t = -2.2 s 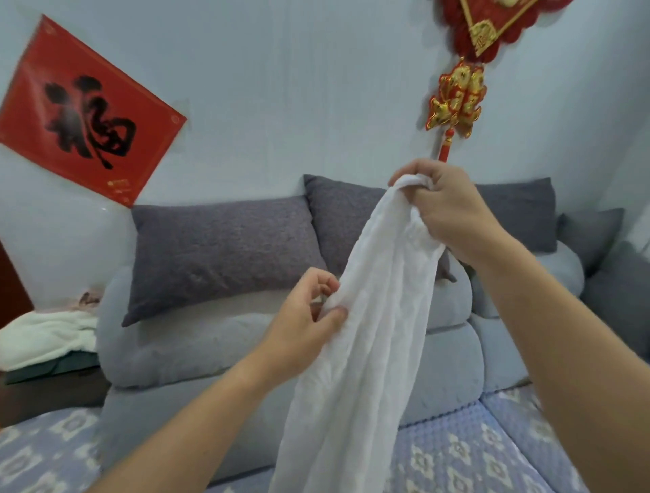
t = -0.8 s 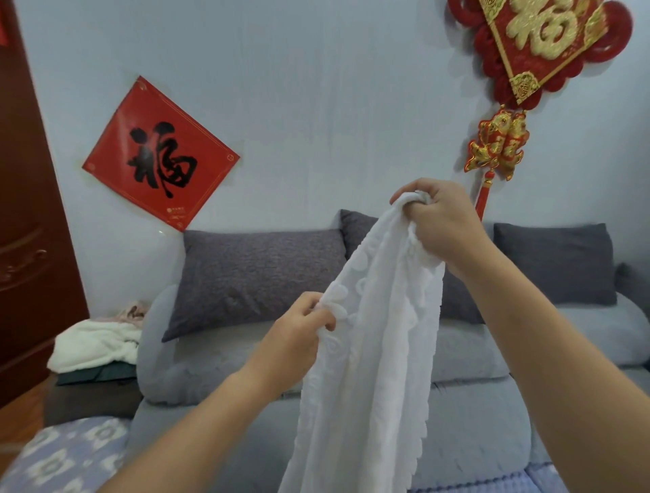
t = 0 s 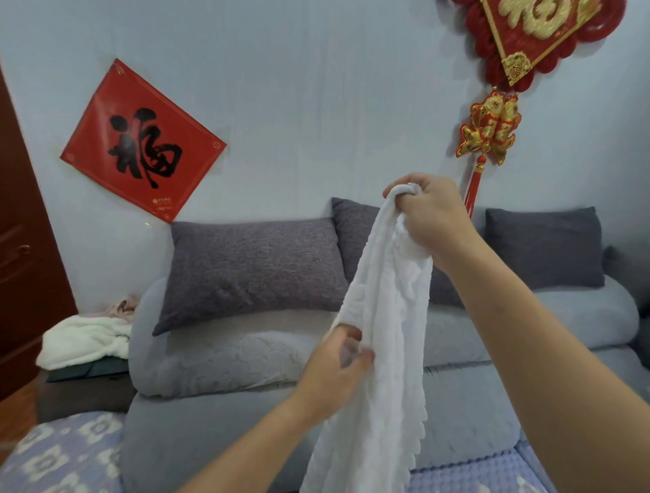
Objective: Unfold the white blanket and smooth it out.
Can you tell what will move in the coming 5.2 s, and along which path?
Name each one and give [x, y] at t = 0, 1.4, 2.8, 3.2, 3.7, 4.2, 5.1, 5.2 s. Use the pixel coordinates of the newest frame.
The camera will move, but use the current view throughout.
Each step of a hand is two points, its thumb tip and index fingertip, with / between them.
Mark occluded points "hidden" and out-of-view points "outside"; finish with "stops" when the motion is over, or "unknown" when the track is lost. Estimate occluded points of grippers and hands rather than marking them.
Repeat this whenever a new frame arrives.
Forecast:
white floral-textured blanket: [384, 356] [349, 363] [326, 349] [319, 326] [339, 351] [487, 293] outside outside
left hand: [373, 351]/[370, 346] [282, 339]/[278, 343] [205, 291]/[236, 269] [237, 236]/[236, 237] [256, 258]/[252, 251] [408, 100]/[418, 110] [603, 490]/outside outside
right hand: [408, 197]/[384, 194] [429, 197]/[413, 195] [421, 182]/[400, 174] [438, 172]/[419, 163] [436, 231]/[430, 235] outside/[639, 114] outside outside

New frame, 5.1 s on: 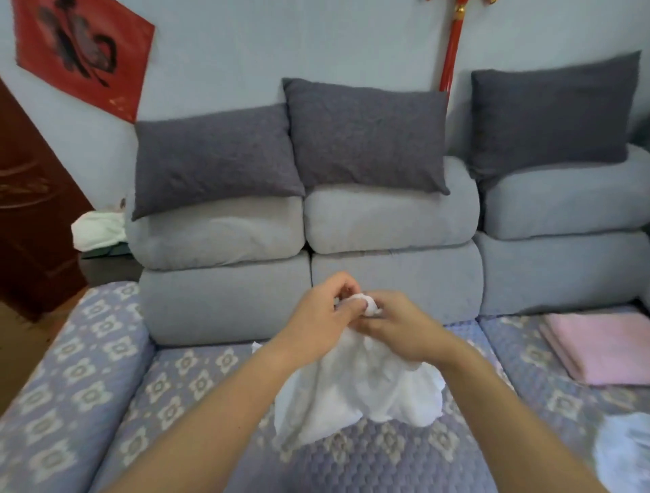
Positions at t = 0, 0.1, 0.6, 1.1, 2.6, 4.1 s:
white floral-textured blanket: [355, 381] [355, 386] [368, 370] [371, 377] [343, 367] [386, 415]
left hand: [367, 298]/[359, 301] [362, 319]/[349, 314] [323, 351]/[332, 349] [346, 388]/[371, 375] [286, 361]/[279, 365] [376, 410]/[393, 400]
right hand: [350, 320]/[343, 315] [365, 319]/[356, 326] [384, 291]/[392, 311] [366, 287]/[377, 307] [397, 242]/[406, 262] [369, 359]/[368, 368]

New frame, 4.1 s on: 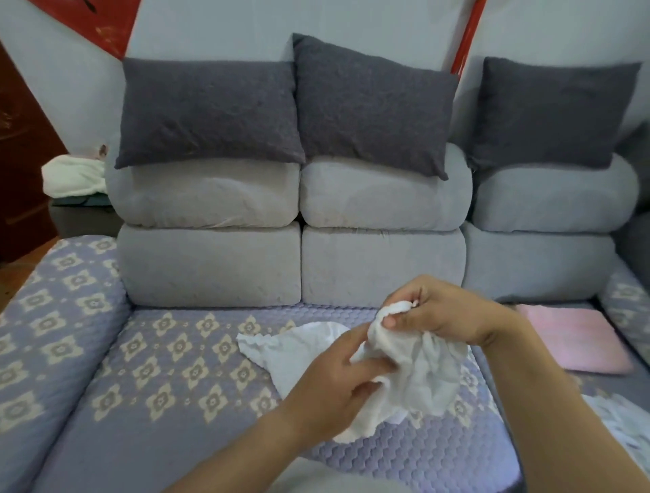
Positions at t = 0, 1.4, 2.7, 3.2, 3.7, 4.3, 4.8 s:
white floral-textured blanket: [391, 371] [365, 326] [352, 372] [350, 376] [366, 388] [353, 385] [345, 389]
left hand: [379, 368]/[395, 360] [278, 340]/[265, 343] [298, 330]/[302, 332] [309, 338]/[312, 342] [340, 364]/[347, 367] [334, 348]/[325, 352] [316, 353]/[324, 359]
right hand: [381, 318]/[377, 327] [408, 227]/[401, 242] [367, 329]/[382, 334] [348, 315]/[359, 333] [354, 331]/[357, 348] [346, 338]/[378, 358] [346, 317]/[356, 343]

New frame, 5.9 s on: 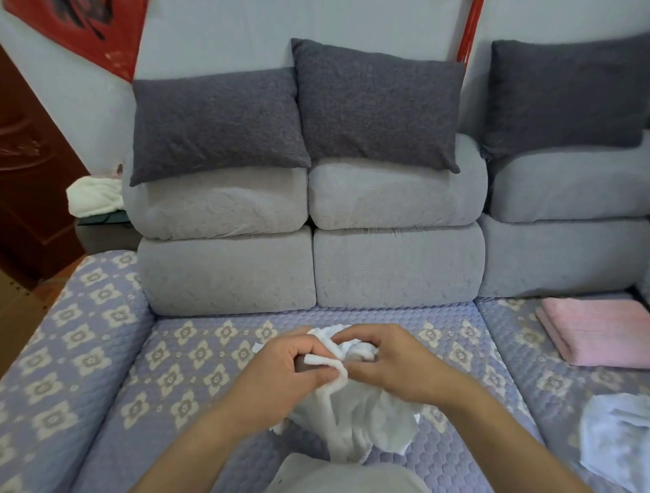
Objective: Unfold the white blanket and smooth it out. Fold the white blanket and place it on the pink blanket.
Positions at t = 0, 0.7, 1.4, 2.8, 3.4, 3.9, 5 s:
white floral-textured blanket: [355, 407] [354, 415] [346, 423] [342, 414] [437, 139] [537, 124] [331, 388]
left hand: [339, 370]/[343, 365] [347, 376]/[343, 375] [312, 379]/[318, 375] [159, 416]/[162, 411] outside outside [183, 409]/[198, 412]
right hand: [339, 367]/[328, 349] [332, 375]/[337, 357] [327, 376]/[327, 382] [433, 489]/[427, 477] outside outside [352, 488]/[348, 484]

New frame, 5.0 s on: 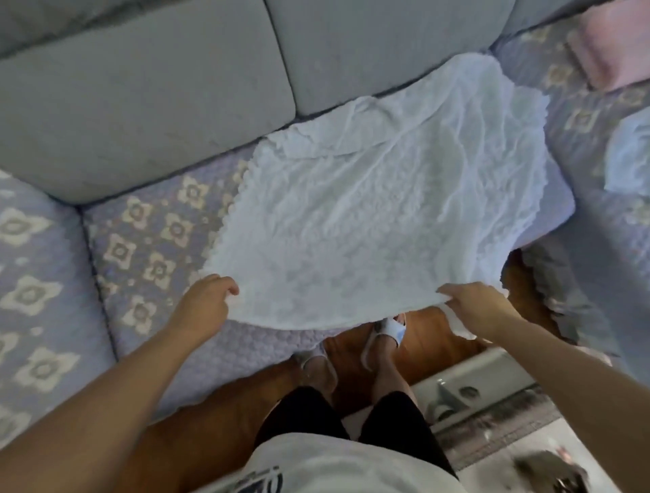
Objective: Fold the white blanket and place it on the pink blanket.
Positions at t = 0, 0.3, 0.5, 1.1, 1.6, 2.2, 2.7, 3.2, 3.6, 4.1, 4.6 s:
white floral-textured blanket: [391, 208] [399, 192] [400, 181] [404, 186] [397, 192] [398, 181] [410, 168] [414, 166] [416, 166] [407, 164] [400, 166]
left hand: [211, 301]/[231, 296] [365, 290]/[348, 271] [383, 279]/[371, 271] [305, 291]/[306, 285] [240, 292]/[252, 279] [271, 201]/[258, 206] [317, 190]/[323, 179] [345, 193]/[341, 198] [341, 211]/[342, 194] [339, 198]/[334, 184] [320, 192]/[319, 191]
right hand: [448, 295]/[436, 292] [403, 277]/[419, 294] [386, 263]/[413, 279] [429, 256]/[451, 276] [425, 296]/[443, 305] [438, 202]/[446, 214] [426, 195]/[433, 200] [426, 194]/[431, 200] [430, 196]/[439, 177] [364, 201]/[367, 188] [394, 193]/[386, 191]

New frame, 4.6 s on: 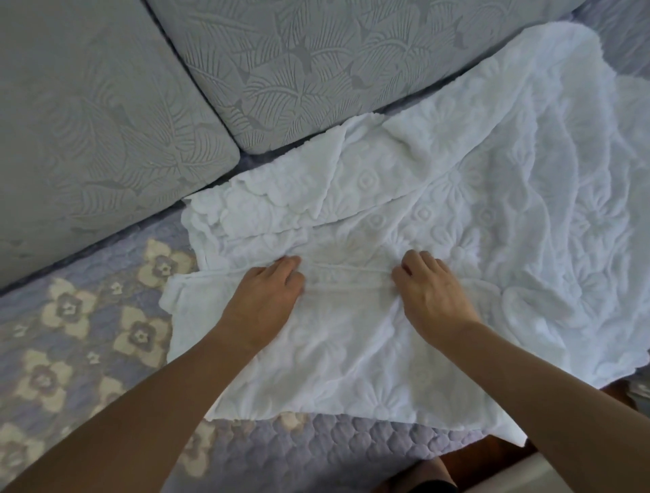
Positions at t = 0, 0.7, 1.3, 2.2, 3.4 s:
white floral-textured blanket: [432, 242] [429, 240] [430, 238] [430, 236] [454, 253]
left hand: [293, 288]/[291, 284] [273, 286]/[291, 282] [289, 283]/[303, 269] [295, 280]/[308, 272] [225, 334]/[201, 335]
right hand: [420, 289]/[407, 288] [427, 296]/[413, 288] [418, 286]/[415, 286] [418, 285]/[413, 284] [445, 296]/[441, 275]

